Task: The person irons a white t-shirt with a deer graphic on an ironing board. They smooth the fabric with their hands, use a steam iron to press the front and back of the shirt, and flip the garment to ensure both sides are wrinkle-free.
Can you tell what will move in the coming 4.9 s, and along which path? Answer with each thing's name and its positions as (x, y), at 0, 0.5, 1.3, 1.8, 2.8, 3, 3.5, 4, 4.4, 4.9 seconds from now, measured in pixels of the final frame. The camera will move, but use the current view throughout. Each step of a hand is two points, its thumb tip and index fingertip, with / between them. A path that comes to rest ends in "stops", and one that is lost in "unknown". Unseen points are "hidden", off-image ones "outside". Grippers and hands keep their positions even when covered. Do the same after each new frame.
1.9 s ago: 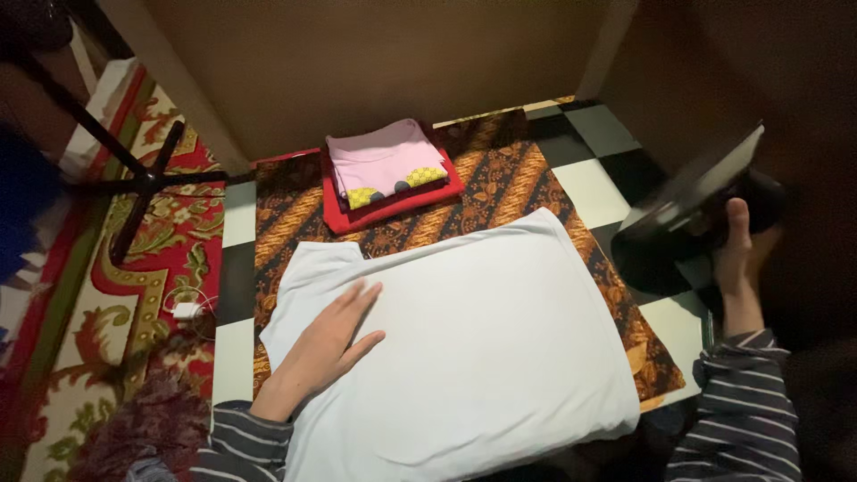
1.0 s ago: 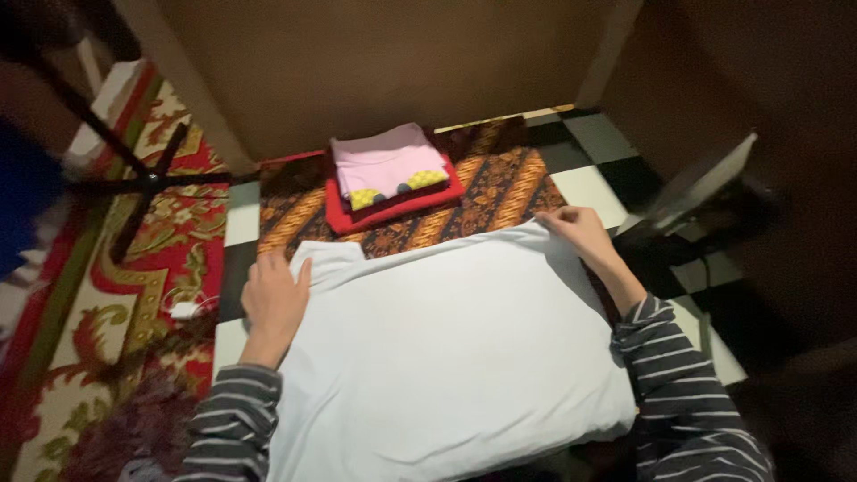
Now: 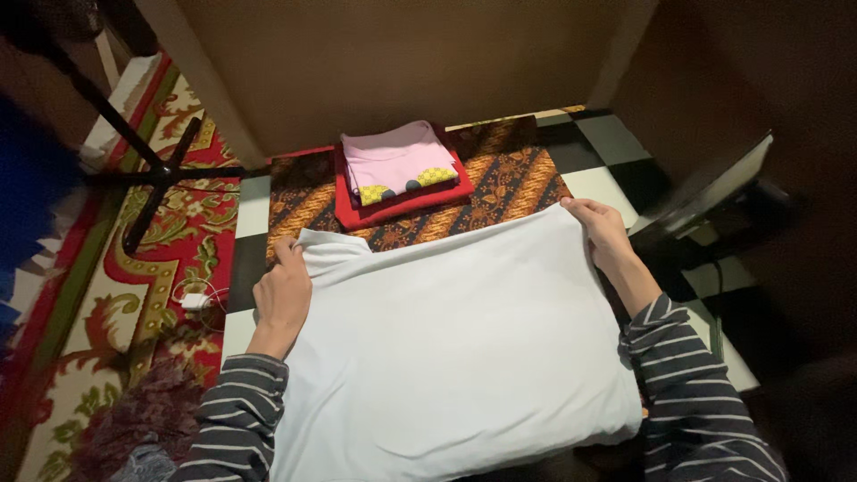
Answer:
white t-shirt with deer graphic: (458, 352) (458, 355) (460, 355) (460, 353) (407, 117) (396, 69) (440, 271) (451, 303) stops
left hand: (302, 251)/(291, 245) (302, 252)/(292, 245) (304, 251)/(293, 245) (302, 250)/(292, 246) (276, 244)/(273, 236) (239, 257)/(237, 244) (281, 411)/(288, 402) outside/(282, 452) (380, 405)/(349, 369) (404, 452)/(370, 387)
right hand: (565, 203)/(561, 207) (556, 215)/(553, 205) (555, 215)/(555, 210) (554, 211)/(555, 206) (646, 144)/(641, 136) (687, 173)/(675, 160) (636, 325)/(624, 313) (644, 384)/(646, 376) (591, 338)/(616, 340) (663, 371)/(692, 367)

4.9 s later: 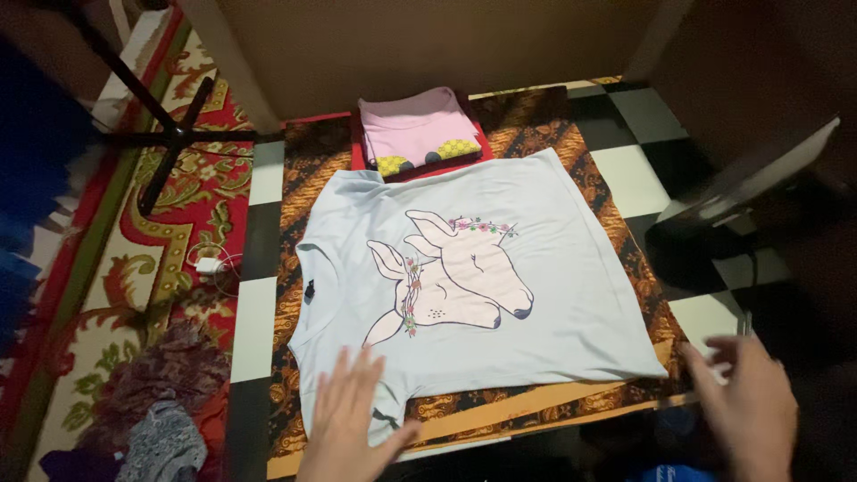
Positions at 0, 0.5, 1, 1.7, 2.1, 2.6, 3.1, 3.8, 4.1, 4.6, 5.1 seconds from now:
black steam iron: (747, 209) (747, 209) (754, 224) (566, 288) (448, 284) (474, 265) (556, 333) (462, 346) (388, 323) (440, 348) (543, 342)
left hand: (413, 420)/(381, 355) (412, 427)/(410, 386) (418, 447)/(388, 382) (411, 364)/(343, 331) (416, 367)/(338, 330) (416, 366)/(339, 333) (413, 370)/(340, 334) (406, 383)/(315, 358) (407, 382)/(321, 350) (405, 379)/(315, 354) (345, 368)/(318, 318)
right hand: (684, 358)/(715, 355) (652, 368)/(694, 353) (796, 246)/(845, 237) (584, 282)/(607, 246) (446, 282)/(476, 244) (472, 248)/(497, 220) (580, 325)/(573, 289) (474, 349)/(482, 309) (372, 324)/(400, 282) (469, 349)/(468, 313) (560, 338)/(568, 317)

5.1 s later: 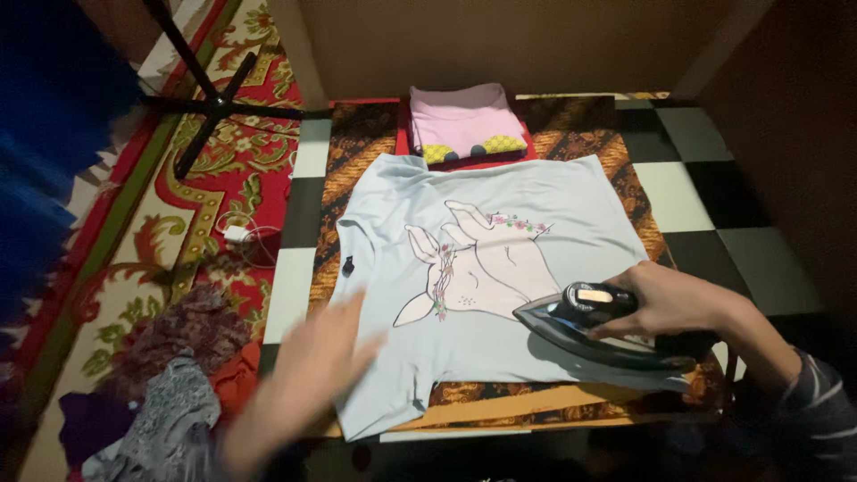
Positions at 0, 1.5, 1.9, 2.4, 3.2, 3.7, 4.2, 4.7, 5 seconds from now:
black steam iron: (600, 329) (597, 315) (540, 252) (566, 264) (554, 270) (571, 247) (612, 274) (611, 356) (607, 356)
left hand: (382, 340)/(359, 290) (466, 264)/(462, 217) (481, 291)/(468, 237) (479, 293)/(463, 238) (478, 292)/(455, 238) (478, 293)/(454, 238) (478, 294)/(455, 240) (480, 306)/(459, 247) (475, 379)/(440, 298)
right hand: (596, 337)/(604, 319) (590, 321)/(600, 290) (521, 236)/(550, 212) (544, 243)/(577, 220) (542, 263)/(557, 232) (552, 222)/(585, 206) (607, 280)/(596, 238) (621, 364)/(605, 336) (615, 364)/(606, 345)

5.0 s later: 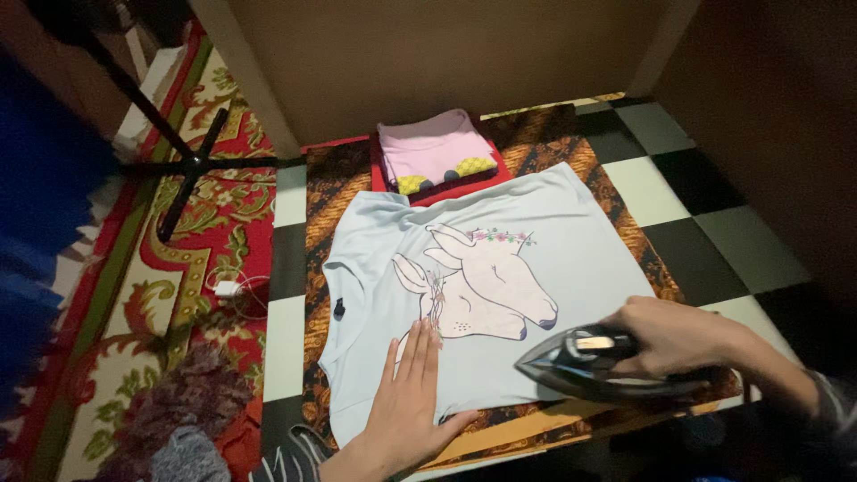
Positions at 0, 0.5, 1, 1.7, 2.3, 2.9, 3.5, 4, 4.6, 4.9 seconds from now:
black steam iron: (603, 366) (548, 369) (548, 372) (590, 352) (575, 360) (526, 378) (597, 350) (535, 297) (619, 285) (565, 359)
left hand: (476, 411)/(430, 332) (473, 411)/(426, 332) (474, 407)/(428, 330) (476, 411)/(427, 332) (476, 412)/(427, 332) (466, 414)/(428, 332) (476, 413)/(427, 335) (477, 412)/(428, 334) (474, 411)/(428, 333) (451, 436)/(396, 360)
right hand: (612, 374)/(600, 354) (557, 380)/(542, 350) (568, 386)/(553, 366) (599, 366)/(598, 353) (585, 373)/(581, 354) (545, 392)/(533, 367) (604, 360)/(608, 348) (523, 294)/(539, 263) (620, 290)/(607, 266) (578, 369)/(563, 342)

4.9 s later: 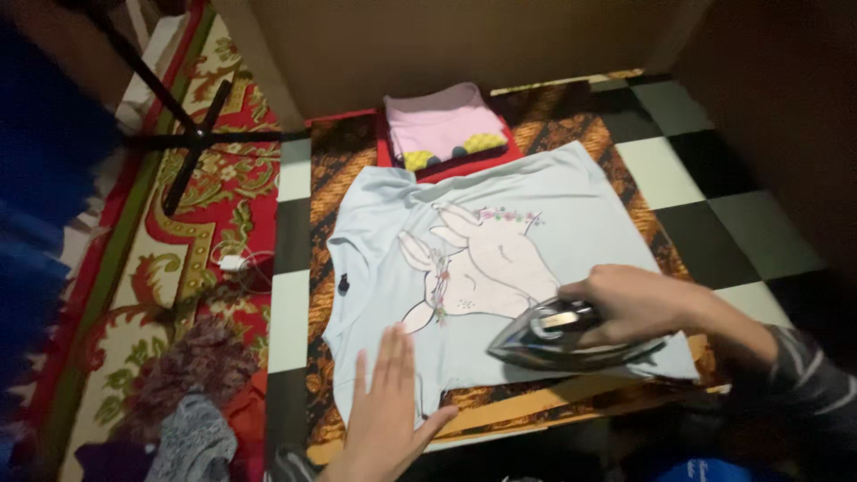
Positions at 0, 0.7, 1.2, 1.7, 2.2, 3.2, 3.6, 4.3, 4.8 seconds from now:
black steam iron: (570, 337) (440, 337) (433, 331) (431, 336) (434, 328) (565, 232) (595, 242) (571, 352) (575, 346)
left hand: (455, 409)/(402, 335) (442, 409)/(348, 359) (345, 288)/(307, 246) (336, 211)/(314, 189) (378, 225)/(374, 197) (436, 252)/(411, 209) (433, 253)/(409, 210) (435, 254)/(412, 210) (427, 385)/(354, 330)
right hand: (584, 347)/(569, 321) (442, 346)/(428, 305) (426, 344)/(428, 300) (424, 349)/(427, 308) (429, 334)/(430, 296) (542, 204)/(579, 194) (585, 248)/(571, 211) (587, 362)/(552, 313) (576, 358)/(559, 323)

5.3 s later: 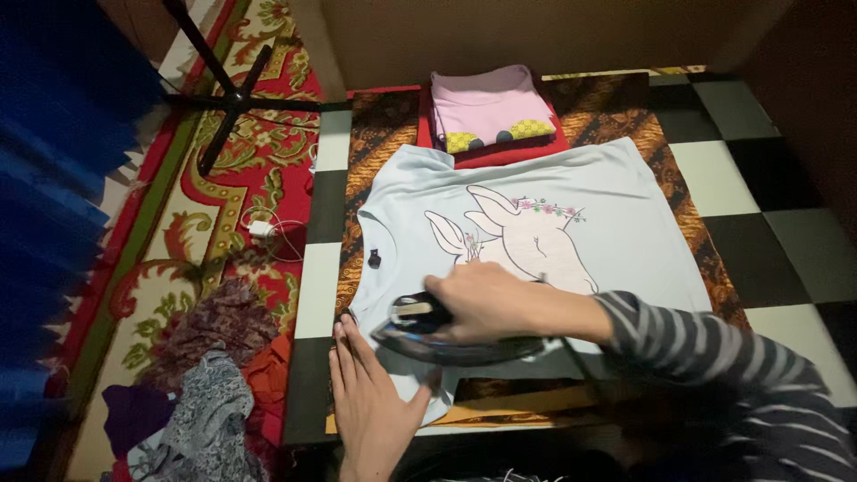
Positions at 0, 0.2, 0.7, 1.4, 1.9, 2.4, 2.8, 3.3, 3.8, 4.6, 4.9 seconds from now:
black steam iron: (447, 329) (431, 327) (530, 324) (438, 230) (516, 265) (621, 261) (569, 340) (668, 342) (539, 352) (615, 338) (535, 332)
left hand: (432, 378)/(344, 319) (431, 373)/(340, 321) (431, 333)/(370, 301) (464, 334)/(406, 296) (464, 334)/(406, 297) (461, 336)/(405, 301) (460, 339)/(403, 302) (465, 358)/(395, 311) (454, 347)/(398, 308) (460, 356)/(395, 311) (461, 358)/(392, 313)
right hand: (436, 339)/(443, 294) (418, 341)/(428, 296) (528, 327)/(537, 288) (411, 216)/(435, 195) (492, 258)/(514, 229) (606, 264)/(604, 219) (571, 346)/(557, 309) (675, 356)/(666, 326) (540, 363)/(526, 317) (613, 346)/(616, 315) (537, 341)/(534, 299)

